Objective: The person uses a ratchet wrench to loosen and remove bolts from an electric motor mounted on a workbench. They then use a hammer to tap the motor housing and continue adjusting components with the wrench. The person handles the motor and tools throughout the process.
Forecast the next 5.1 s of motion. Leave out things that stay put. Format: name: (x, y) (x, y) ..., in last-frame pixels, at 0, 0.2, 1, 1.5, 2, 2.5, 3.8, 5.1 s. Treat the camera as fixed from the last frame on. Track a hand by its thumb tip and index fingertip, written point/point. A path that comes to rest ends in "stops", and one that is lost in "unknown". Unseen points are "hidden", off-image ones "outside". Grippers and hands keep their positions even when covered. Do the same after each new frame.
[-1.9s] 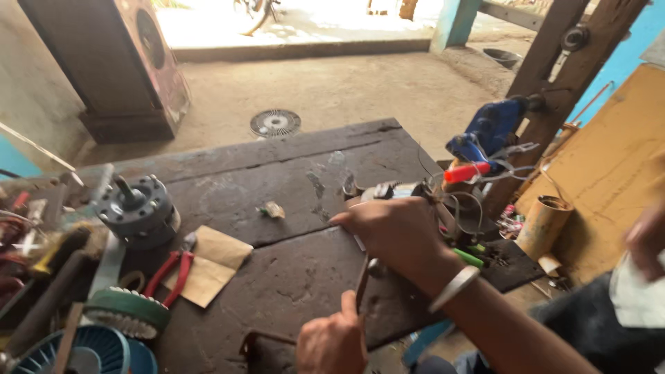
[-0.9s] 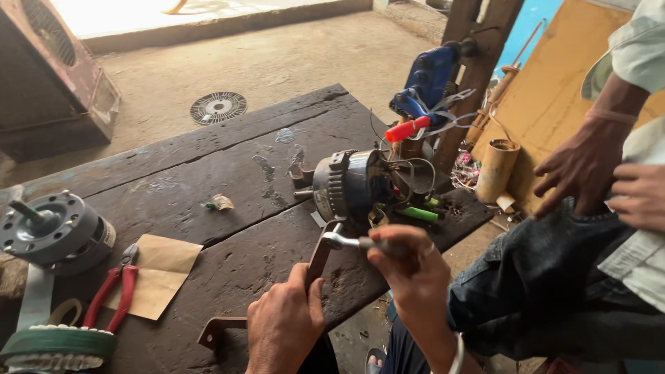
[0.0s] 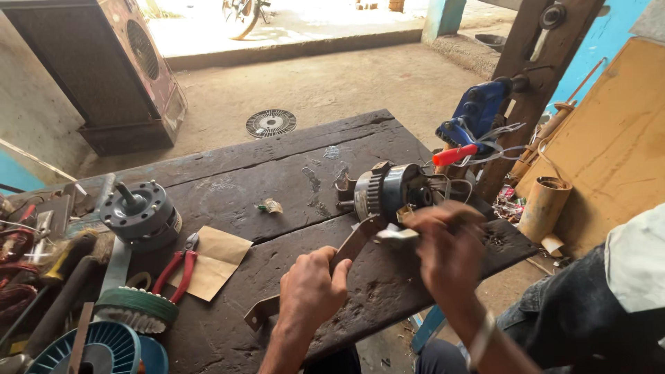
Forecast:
ratchet wrench: (407, 232) (441, 254) (402, 249) (365, 224) (387, 226) (352, 217) (362, 205) (325, 233)
black electric motor with loose wires: (391, 193) (391, 193) (391, 193) (391, 193) (391, 193) (391, 193) (278, 182) (283, 186)
rusty bent metal bracket: (324, 270) (325, 268) (326, 274) (326, 278) (329, 279) (339, 284) (286, 283) (288, 297)
left hand: (348, 262)/(339, 264) (348, 258)/(342, 259) (349, 267)/(343, 267) (349, 266)/(340, 266) (353, 266)/(343, 269) (358, 276)/(346, 275) (302, 251)/(288, 259) (301, 290)/(285, 272)
right hand: (425, 222)/(415, 226) (473, 247)/(477, 243) (434, 259)/(439, 252) (375, 194)/(371, 193) (396, 213)/(395, 220) (356, 195)/(361, 193) (387, 149)/(377, 164) (365, 209)/(361, 228)

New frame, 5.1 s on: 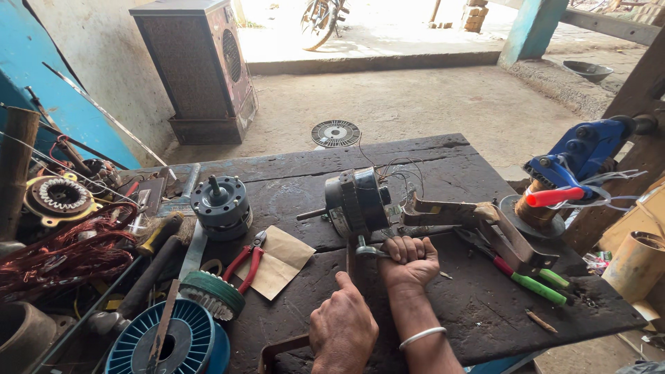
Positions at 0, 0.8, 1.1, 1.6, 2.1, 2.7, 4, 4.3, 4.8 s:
ratchet wrench: (384, 252) (369, 245) (370, 245) (372, 244) (373, 243) (373, 245) (360, 246) (392, 247) (391, 242)
right hand: (430, 235)/(423, 254) (393, 206)/(388, 220) (304, 240)/(312, 248) (320, 229)/(324, 236) (395, 205)/(380, 213) (409, 199)/(404, 227) (316, 225)/(314, 225) (448, 214)/(433, 240) (434, 209)/(420, 238)

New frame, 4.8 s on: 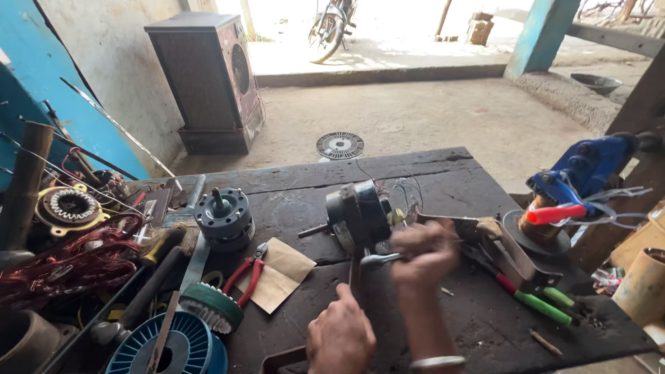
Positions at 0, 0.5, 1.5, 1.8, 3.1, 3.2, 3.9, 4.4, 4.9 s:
ratchet wrench: (393, 257) (388, 258) (377, 261) hidden (384, 276) (416, 286) (456, 323) outside hidden
rusty bent metal bracket: (345, 320) (343, 324) (345, 326) (345, 325) (352, 331) (351, 335) (334, 358) (406, 337) (522, 345)
left hand: (361, 314)/(346, 303) (363, 317)/(347, 304) (362, 317)/(343, 304) (360, 316)/(345, 303) (364, 328)/(349, 312) (363, 338)/(347, 319) (357, 354)/(342, 321) (425, 352)/(417, 312) (538, 344)/(534, 319)
right hand: (437, 224)/(422, 254) (356, 245)/(348, 249) (408, 221)/(396, 234) (368, 230)/(356, 239) (419, 228)/(411, 258) (490, 239)/(462, 274) (514, 267)/(507, 306) (618, 330)/outside outside

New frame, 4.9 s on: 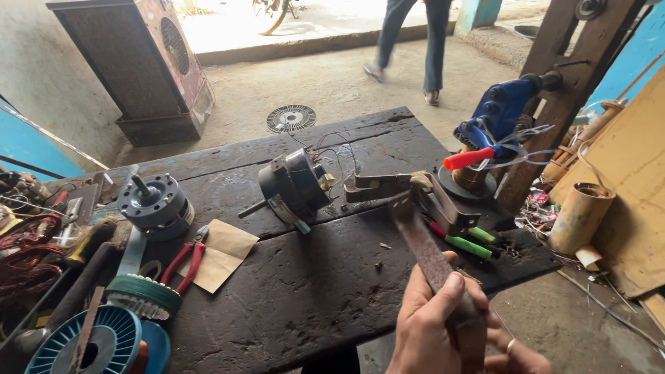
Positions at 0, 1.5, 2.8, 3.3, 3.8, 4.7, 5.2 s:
rusty bent metal bracket: (445, 280) (427, 281) hidden hidden (295, 298) (417, 170) (413, 154)
rusty bent metal bracket: (414, 189) (414, 189) (414, 189) (411, 175) (423, 144) stops
rusty bent metal bracket: (421, 180) (421, 180) (418, 163) (415, 170) (428, 139) stops
left hand: (455, 277)/(456, 256) (369, 265)/(390, 254) unknown
right hand: (474, 339)/(469, 331) (446, 333)/(444, 327) (407, 167)/(404, 164) (413, 172)/(400, 166) (393, 180)/(392, 185) (404, 195)/(402, 203) (406, 194)/(413, 180)

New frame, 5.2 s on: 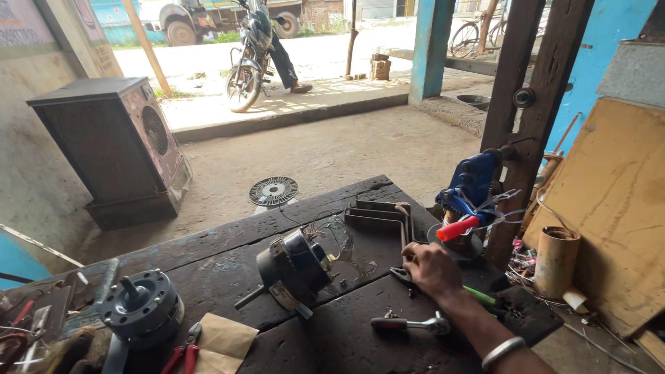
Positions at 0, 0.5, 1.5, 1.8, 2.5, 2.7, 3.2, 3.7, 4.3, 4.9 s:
right hand: (398, 262)/(403, 247) (403, 248)/(422, 225) (529, 304)/(524, 296) (513, 315)/(507, 303) (411, 290)/(408, 297) (362, 278)/(353, 276) (340, 281)/(332, 284) (467, 283)/(465, 275) (523, 285)/(522, 283) (476, 345)/(461, 315)

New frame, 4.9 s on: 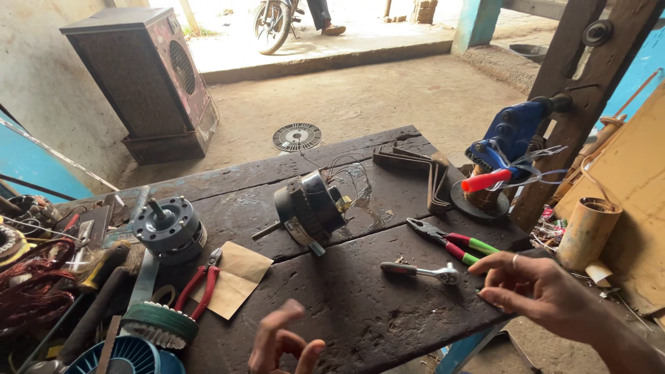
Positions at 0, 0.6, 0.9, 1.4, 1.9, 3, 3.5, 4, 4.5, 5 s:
left hand: (315, 337)/(301, 321) (299, 334)/(291, 322) (303, 333)/(302, 327) (307, 331)/(303, 322) (306, 332)/(303, 323) (303, 330)/(298, 320) (336, 237)/(346, 194) (330, 209)/(335, 208) (328, 236)/(307, 156) (303, 253)/(311, 189)
right hand: (485, 297)/(474, 268) (469, 342)/(454, 308) (470, 350)/(454, 317) (437, 337)/(428, 307) (435, 341)/(427, 315) (414, 307)/(407, 303) (407, 276)/(400, 278) stops

